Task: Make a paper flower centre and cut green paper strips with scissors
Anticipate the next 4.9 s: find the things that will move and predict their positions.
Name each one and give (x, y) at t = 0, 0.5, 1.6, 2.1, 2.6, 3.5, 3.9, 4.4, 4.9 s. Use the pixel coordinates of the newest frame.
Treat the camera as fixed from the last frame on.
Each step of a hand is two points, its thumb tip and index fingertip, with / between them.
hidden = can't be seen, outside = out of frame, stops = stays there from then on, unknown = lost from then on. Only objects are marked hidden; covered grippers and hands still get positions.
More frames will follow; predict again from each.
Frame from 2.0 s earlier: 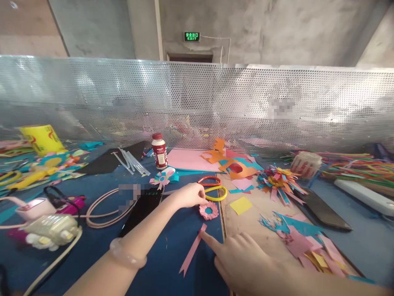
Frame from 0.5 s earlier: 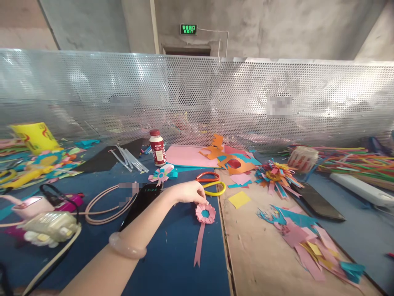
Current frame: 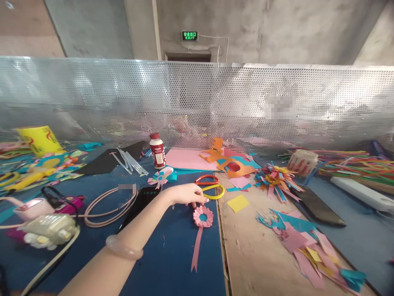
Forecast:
pink paper ribbon strip: (197, 248) (198, 249) (198, 249) (198, 249) (198, 249) (198, 249) (200, 253) (199, 256) (200, 251)
left hand: (207, 202)/(202, 205) (207, 201)/(203, 204) (208, 203)/(202, 204) (209, 202)/(202, 204) (209, 201)/(203, 204) (203, 214)/(199, 212) (204, 214)/(199, 210) (204, 206)/(201, 209) (199, 189)/(195, 193)

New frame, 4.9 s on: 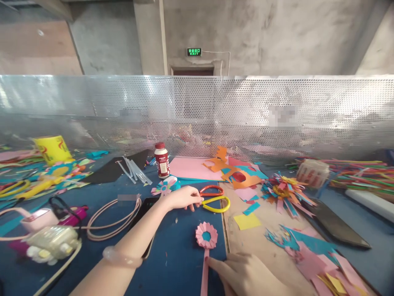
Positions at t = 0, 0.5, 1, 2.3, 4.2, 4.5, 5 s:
orange paper with cut-outs: (232, 170) (232, 170) (232, 170) (222, 146) (202, 185) (183, 178) (169, 185)
blue paper with cut-outs: (249, 171) (249, 171) (249, 171) (236, 162) (219, 185) (227, 153) (238, 136)
left hand: (204, 201)/(200, 205) (206, 201)/(200, 205) (205, 201)/(200, 205) (209, 186)/(210, 178) (190, 167)/(189, 161) (178, 163)/(184, 157) (173, 164)/(180, 153)
right hand: (225, 274)/(208, 263) (228, 278)/(208, 263) (239, 232)/(235, 239) (228, 133)/(226, 135) (225, 180)/(218, 170) (241, 147)/(236, 138) (251, 138)/(245, 133)

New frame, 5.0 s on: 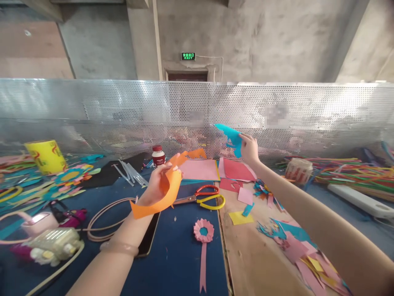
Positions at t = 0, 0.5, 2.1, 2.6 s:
blue paper with cut-outs: (231, 138) hidden (239, 170) (239, 170)

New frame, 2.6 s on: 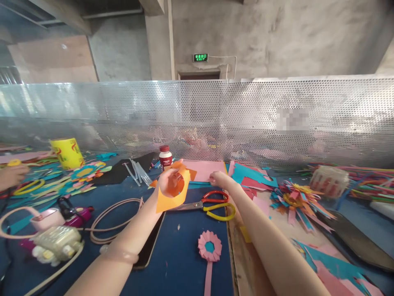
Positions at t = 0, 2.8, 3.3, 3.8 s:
orange paper with cut-outs: (174, 189) (195, 209) (198, 217) (198, 213)
red and yellow handled scissors: (209, 206) (242, 217) stops
left hand: (179, 170)/(181, 158) (198, 195)/(197, 195) (202, 193)/(191, 201) (208, 176)/(208, 176)
right hand: (209, 181)/(209, 178) (246, 227)/(240, 214) (222, 180)/(221, 174) (216, 178)/(216, 175)

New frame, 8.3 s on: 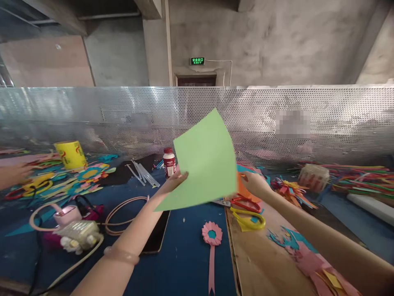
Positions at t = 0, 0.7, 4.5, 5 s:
red and yellow handled scissors: (243, 214) (243, 214) (242, 212) (255, 204)
light green paper sheet: (171, 158) (213, 169) (200, 164) (184, 147)
right hand: (239, 179)/(239, 180) (238, 194)/(239, 180) (239, 214)/(238, 207) (248, 200)/(258, 205)

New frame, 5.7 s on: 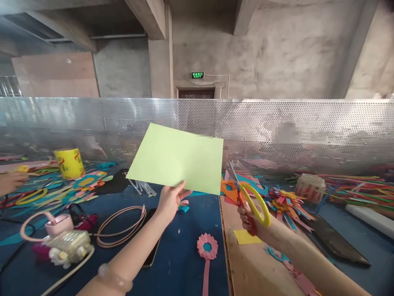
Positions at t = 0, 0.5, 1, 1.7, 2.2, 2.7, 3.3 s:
red and yellow handled scissors: (251, 202) (246, 207) (237, 228) (247, 241) (247, 241) hidden hidden
light green paper sheet: (179, 159) (198, 167) (215, 187) (221, 191) (238, 204) (240, 206) (234, 215)
left hand: (188, 183)/(186, 183) (189, 187)/(190, 184) (194, 192)/(196, 188) (206, 202)/(207, 189) (209, 215)/(220, 194) (219, 214)/(217, 193) (224, 211)/(218, 197)
right hand: (242, 204)/(244, 209) (252, 214)/(249, 215) (256, 222)/(251, 226) (248, 221)/(235, 205) (262, 196)/(236, 193) (244, 211)/(239, 198) (242, 211)/(235, 204)

